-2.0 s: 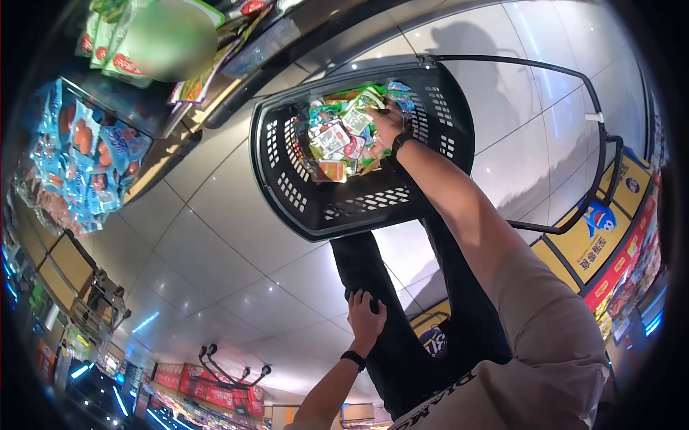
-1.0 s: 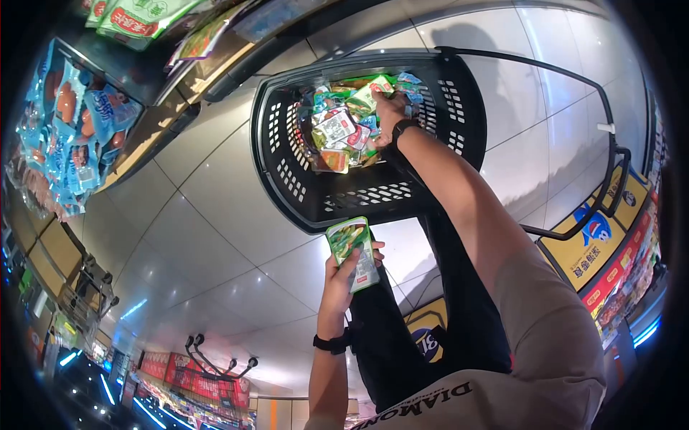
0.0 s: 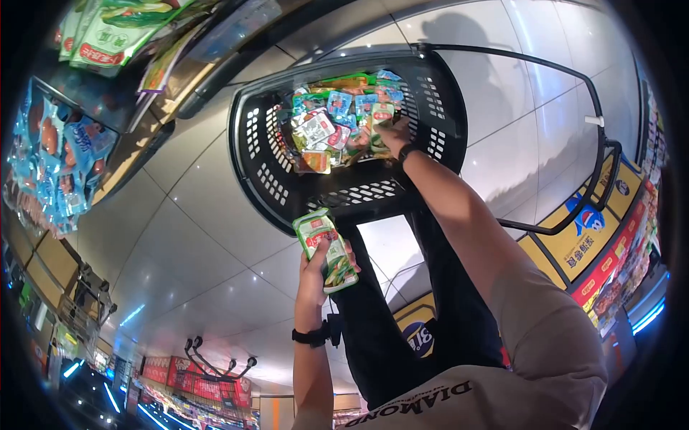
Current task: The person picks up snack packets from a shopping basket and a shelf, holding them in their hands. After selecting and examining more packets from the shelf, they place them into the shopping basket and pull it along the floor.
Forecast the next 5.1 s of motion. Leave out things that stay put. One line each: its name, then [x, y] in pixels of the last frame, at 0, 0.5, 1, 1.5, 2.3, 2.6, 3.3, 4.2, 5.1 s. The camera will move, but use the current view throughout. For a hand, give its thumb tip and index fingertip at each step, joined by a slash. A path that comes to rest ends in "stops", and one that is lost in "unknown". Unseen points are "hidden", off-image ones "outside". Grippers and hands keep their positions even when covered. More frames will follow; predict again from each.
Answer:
green and white snack pouch: [326, 250] [300, 361] hidden hidden hidden hidden hidden hidden hidden
green and white snack pouch: [381, 124] [378, 293] hidden hidden hidden [85, 29] hidden hidden hidden
left hand: [326, 237]/[337, 236] [260, 311]/[328, 299] outside unknown
right hand: [374, 126]/[401, 118] [389, 281]/[376, 257] unknown

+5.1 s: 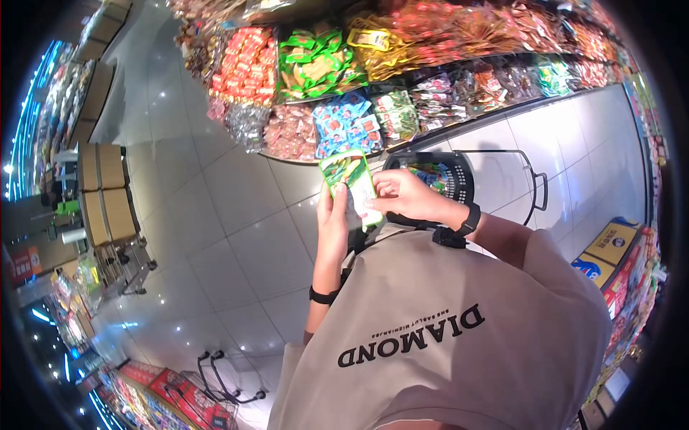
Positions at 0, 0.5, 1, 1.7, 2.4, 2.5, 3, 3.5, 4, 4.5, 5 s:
green and white snack pouch: [351, 188] [385, 189] [385, 199] [395, 112] [396, 115] [396, 115] [396, 115] hidden hidden hidden hidden
purple and white snack pouch: hidden hidden hidden hidden hidden hidden [412, 177] [414, 181] [427, 192] [413, 195] [412, 196]
purple and white snack pouch: hidden hidden hidden hidden hidden hidden hidden hidden [427, 175] [412, 182] [423, 198]
left hand: [336, 184]/[341, 170] [383, 197]/[379, 183] [375, 206]/[375, 197] [322, 211]/[321, 209] [311, 209]/[307, 208] [320, 205]/[317, 204] [378, 228]/[380, 222] [408, 232]/[409, 230] [417, 203]/[411, 188] [410, 198]/[409, 197] [405, 193]/[407, 205]
right hand: [370, 208]/[365, 201] [435, 170]/[429, 157] [397, 199]/[388, 198] [408, 104]/[411, 104] [398, 117]/[396, 113] [401, 116]/[401, 109] [452, 210]/[454, 211] [411, 190]/[417, 185] [425, 197]/[428, 197] [416, 189]/[417, 184] [426, 207]/[422, 204]

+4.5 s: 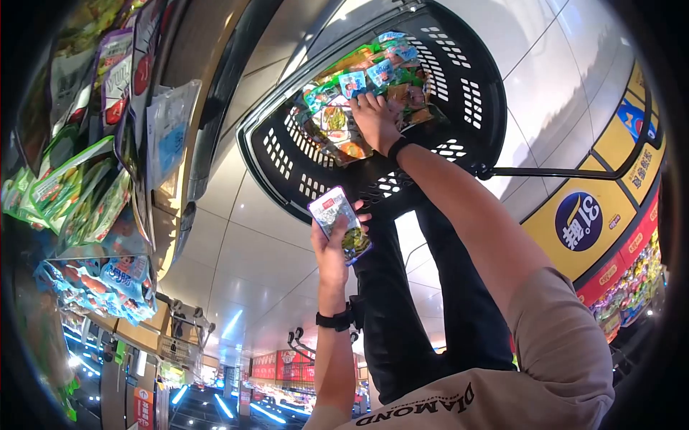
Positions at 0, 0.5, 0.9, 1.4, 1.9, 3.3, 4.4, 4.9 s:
black wheeled shopping basket: [371, 113] [371, 113] [371, 113] [371, 113] [371, 113] [381, 94] [541, 275] [541, 275]
purple and white snack pouch: [340, 117] [365, 249] [343, 251] [325, 267] hidden hidden hidden hidden
purple and white snack pouch: hidden [336, 123] [334, 122] [332, 138] [387, 401] hidden hidden hidden
left hand: [344, 214]/[343, 199] [324, 214]/[349, 216] [358, 242]/[364, 238] [323, 253]/[342, 247] [407, 383]/[400, 351] unknown
right hand: [359, 116]/[356, 105] [392, 237]/[377, 231] [341, 128]/[350, 112] [354, 137]/[360, 130] [420, 384]/[423, 373] [624, 106]/[617, 107] unknown

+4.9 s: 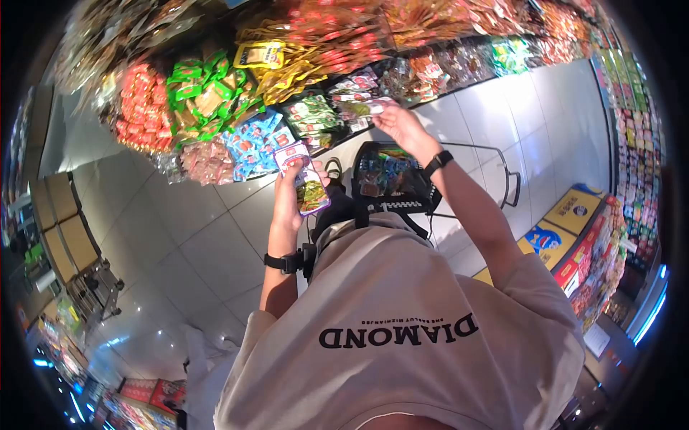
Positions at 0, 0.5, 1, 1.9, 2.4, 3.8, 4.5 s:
purple and white snack pouch: hidden hidden hidden [293, 212] [276, 227] [329, 192] [358, 168]
purple and white snack pouch: [303, 178] [285, 241] [284, 262] [349, 111] [356, 82] hidden hidden
purple and white snack pouch: [364, 107] [357, 88] [352, 86] hidden hidden hidden hidden
left hand: [300, 161]/[311, 160] [273, 232]/[283, 221] [264, 261]/[274, 236] [275, 205]/[290, 184] [264, 221]/[265, 207] [313, 204]/[323, 188] [342, 188]/[332, 178]
right hand: [384, 108]/[378, 107] [375, 74]/[370, 73] [358, 64]/[356, 70] [373, 112]/[368, 113] [372, 68]/[369, 69] [340, 142]/[330, 167] [376, 161]/[369, 155]

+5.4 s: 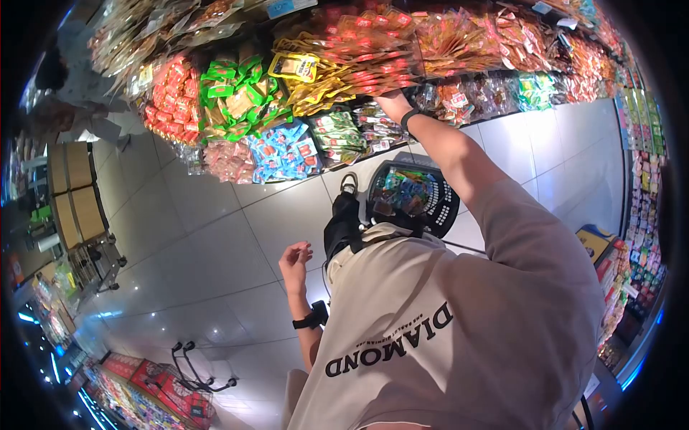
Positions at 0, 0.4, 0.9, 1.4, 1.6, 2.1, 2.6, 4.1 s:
bunch of small blue snack packets: hidden hidden [414, 182] [408, 191] [405, 194] [398, 204] stops
left hand: [305, 247]/[306, 243] [339, 218]/[339, 217] [383, 224]/[387, 222] [399, 209]/[401, 207] [400, 198]/[396, 194] [400, 203]/[400, 205] [397, 195]/[395, 197] [401, 204]/[402, 203]
right hand: [376, 96]/[373, 91] [432, 167]/[431, 162] [419, 221]/[421, 220] [405, 185]/[409, 179] [411, 189]/[414, 183] [411, 190]/[419, 188] [415, 191]/[416, 191] [424, 187]/[430, 187]

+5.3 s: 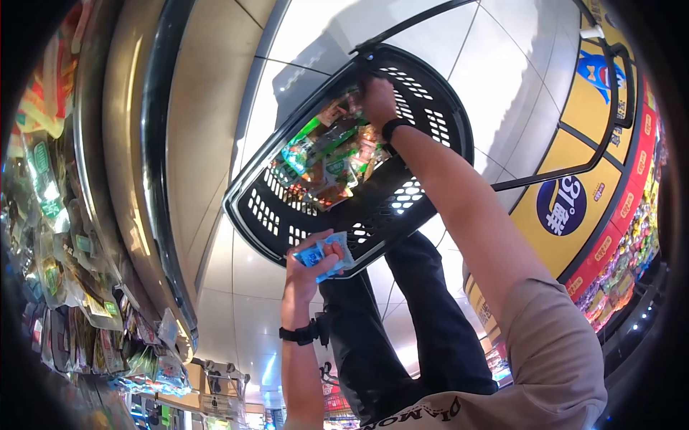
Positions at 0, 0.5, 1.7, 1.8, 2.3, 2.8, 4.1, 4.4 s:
bunch of small blue snack packets: [324, 256] [338, 394] hidden hidden outside outside outside outside
small blue snack packet: hidden outside hidden hidden outside outside [150, 427] outside
left hand: [335, 256]/[327, 229] [353, 395]/[335, 366] unknown
right hand: [358, 90]/[358, 81] [459, 385]/[452, 403] unknown

